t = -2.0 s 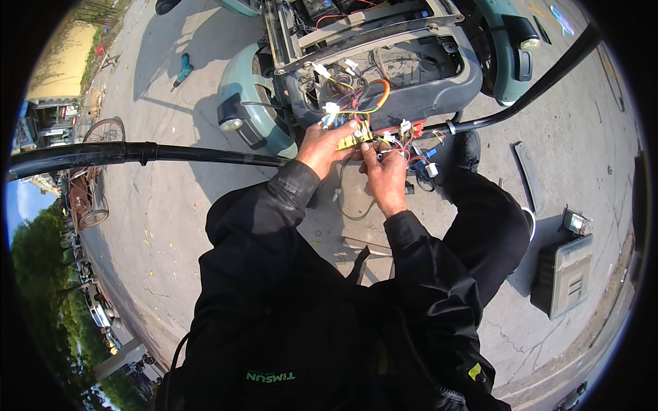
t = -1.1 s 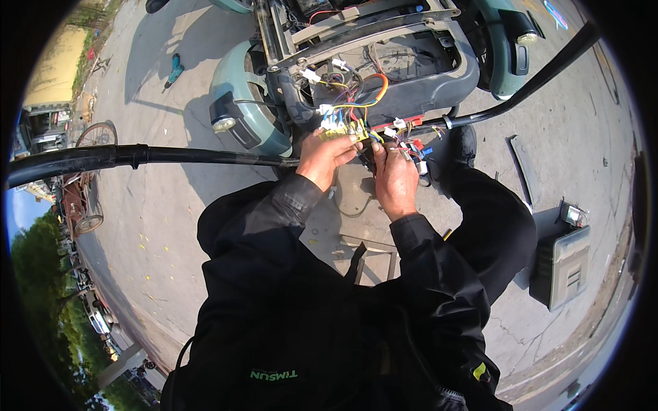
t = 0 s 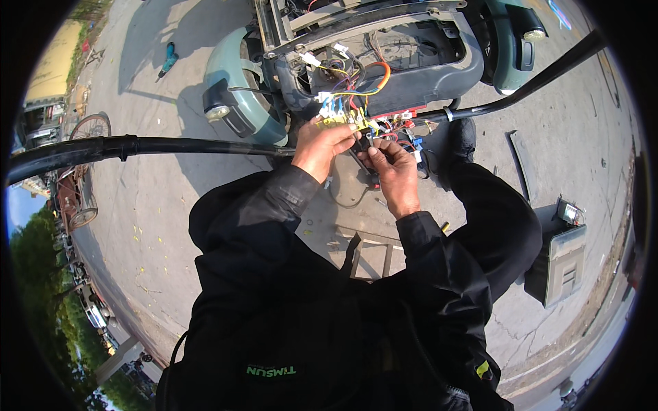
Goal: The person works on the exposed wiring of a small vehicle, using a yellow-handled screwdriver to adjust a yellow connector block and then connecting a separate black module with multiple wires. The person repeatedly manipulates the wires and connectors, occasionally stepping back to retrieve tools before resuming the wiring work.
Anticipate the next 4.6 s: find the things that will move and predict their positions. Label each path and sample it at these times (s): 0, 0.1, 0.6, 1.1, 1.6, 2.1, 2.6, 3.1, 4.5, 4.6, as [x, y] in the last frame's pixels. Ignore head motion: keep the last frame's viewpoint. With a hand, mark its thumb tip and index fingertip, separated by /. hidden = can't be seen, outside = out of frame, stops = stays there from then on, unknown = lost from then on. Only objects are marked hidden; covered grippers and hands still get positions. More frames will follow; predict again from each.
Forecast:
yellow connector block: [341, 119] [342, 120] [339, 120] [338, 121] [337, 122] [336, 121] [329, 120] [328, 123] [346, 117] [348, 117]
multicolored wire bundle of black module: [394, 134] [392, 134] [391, 127] [390, 129] [387, 129] [383, 130] [371, 142] stops
left hand: [351, 126]/[349, 114] [351, 126]/[346, 113] [354, 126]/[349, 111] [352, 128]/[348, 113] [353, 129]/[348, 114] [348, 127]/[347, 116] [340, 128]/[340, 121] [340, 131]/[339, 123] [362, 126]/[361, 121] [361, 126]/[362, 120]
right hand: [370, 148]/[368, 144] [367, 150]/[366, 146] [366, 132]/[366, 129] [365, 132]/[365, 134] [363, 131]/[364, 135] [357, 134]/[359, 138] [449, 151]/[448, 145] [394, 177]/[392, 178] [410, 126]/[411, 116] [386, 122]/[389, 113]

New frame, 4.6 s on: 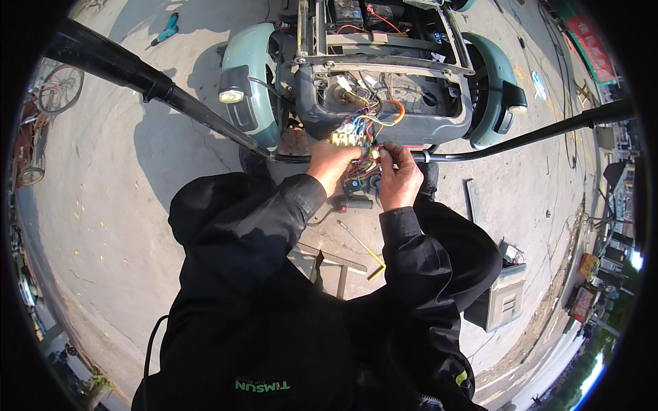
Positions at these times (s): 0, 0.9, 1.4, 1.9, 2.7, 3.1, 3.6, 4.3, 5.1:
yellow connector block: [351, 140] [351, 140] [352, 139] [352, 139] [351, 138] [350, 136] [345, 136] [343, 137] [343, 152]
left hand: [362, 150]/[361, 145] [365, 150]/[365, 145] [363, 148]/[365, 145] [363, 148]/[366, 145] [362, 149]/[363, 144] [358, 147]/[359, 142] [353, 146]/[356, 143] [349, 146]/[350, 140] [353, 160]/[352, 151]
right hand: [384, 152]/[387, 145] [371, 153]/[375, 147] [370, 150]/[376, 148] [369, 147]/[376, 148] [373, 155]/[375, 146] [377, 152]/[380, 144] [370, 152]/[373, 145] [432, 134]/[428, 143] [346, 198]/[350, 196]

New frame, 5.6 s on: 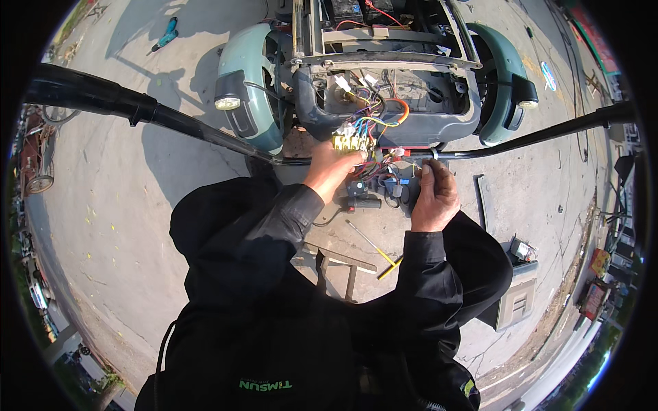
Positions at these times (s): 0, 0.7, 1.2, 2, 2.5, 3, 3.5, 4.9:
yellow T-handle screwdriver: [381, 253] [381, 253] [381, 253] [381, 253] [381, 253] [381, 253] [381, 253] [448, 216]
left hand: [364, 154]/[363, 146] [362, 154]/[367, 149] [360, 152]/[364, 146] [360, 155]/[364, 149] [358, 153]/[362, 149] [347, 152]/[352, 145] [352, 160]/[352, 145] [373, 153]/[369, 147]
right hand: [423, 170]/[428, 163] [367, 151]/[370, 145] [370, 152]/[367, 142] [371, 156]/[374, 148] [368, 151]/[372, 144] [542, 208]/[539, 191] [397, 263]/[388, 264] [502, 210]/[487, 188]

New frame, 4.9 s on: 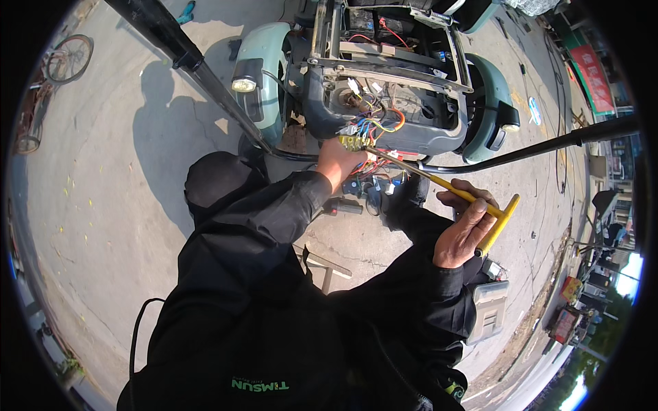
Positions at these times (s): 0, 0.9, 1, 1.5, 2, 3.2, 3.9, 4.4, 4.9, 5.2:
yellow connector block: [356, 143] [357, 143] [356, 142] [355, 143] [354, 142] [343, 139] [352, 140] stops
yellow T-handle screwdriver: [447, 186] [447, 180] [448, 178] [443, 170] [434, 179] [480, 232] [456, 239] [457, 239] [460, 219] [496, 204]
left hand: [367, 155]/[363, 149] [370, 154]/[365, 148] [371, 154]/[367, 148] [371, 153]/[366, 149] [368, 153]/[366, 150] [351, 147]/[350, 139] [362, 148]/[363, 139] [360, 152]/[355, 140] [364, 153]/[361, 142] [365, 154]/[359, 145]
right hand: [485, 202]/[472, 185] [464, 183]/[461, 176] [464, 177]/[463, 164] [434, 174]/[451, 156] [421, 187]/[428, 161] [423, 240]/[420, 215] [425, 255]/[418, 232] [424, 250]/[432, 232] [431, 242]/[434, 215] [501, 235]/[464, 183]

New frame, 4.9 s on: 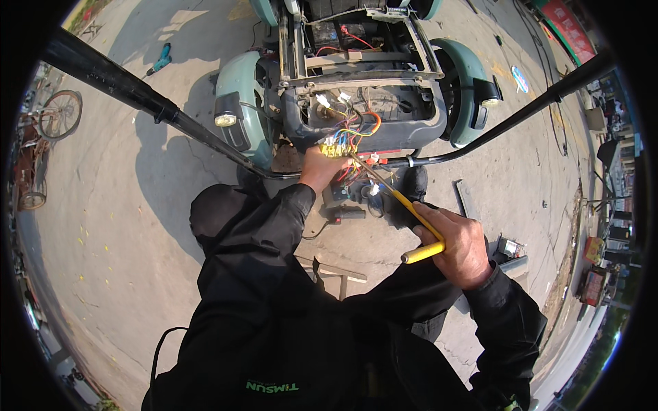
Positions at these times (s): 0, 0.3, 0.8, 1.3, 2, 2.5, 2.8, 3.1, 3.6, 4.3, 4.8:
yellow connector block: [337, 150] [336, 151] [323, 150] [321, 148] [338, 150] [340, 152] [342, 152] [342, 155] stops
yellow T-handle screwdriver: [409, 207] [432, 188] [369, 168] [360, 158] [416, 172] [437, 172] [413, 206] [417, 208] [420, 195] [408, 191] [406, 194]
left hand: [351, 159]/[347, 150] [352, 161]/[345, 153] [334, 158]/[333, 152] [336, 157]/[334, 156] [352, 160]/[349, 154] stops
right hand: [421, 233]/[421, 206] [489, 212]/[441, 169] [373, 181]/[382, 167] [367, 167]/[378, 156] [423, 167]/[464, 146] [477, 191]/[489, 165] [432, 235]/[430, 210] [444, 215]/[426, 217] [457, 196]/[459, 168] [448, 223]/[424, 194] [434, 218]/[418, 194]

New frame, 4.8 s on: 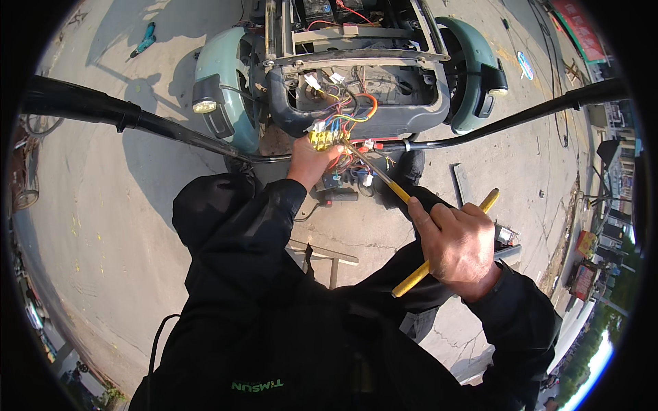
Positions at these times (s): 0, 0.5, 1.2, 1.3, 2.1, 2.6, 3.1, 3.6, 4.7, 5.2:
yellow T-handle screwdriver: [401, 193] [447, 258] [374, 261] stops
left hand: [340, 146]/[338, 137] [317, 138]/[330, 129] [301, 120]/[325, 126] [300, 124]/[325, 128] [309, 121]/[330, 127] [309, 121]/[329, 127] [306, 124]/[327, 128] [312, 127]/[326, 125] [317, 127]/[325, 127] [315, 122]/[327, 125]
right hand: [430, 222]/[415, 196] [440, 262]/[448, 251] [480, 130]/[472, 116] [389, 106]/[381, 91] [335, 124]/[328, 115] [333, 118]/[329, 109] [331, 131]/[330, 124] [331, 126]/[325, 118] [332, 129]/[326, 111] [452, 113]/[440, 106]

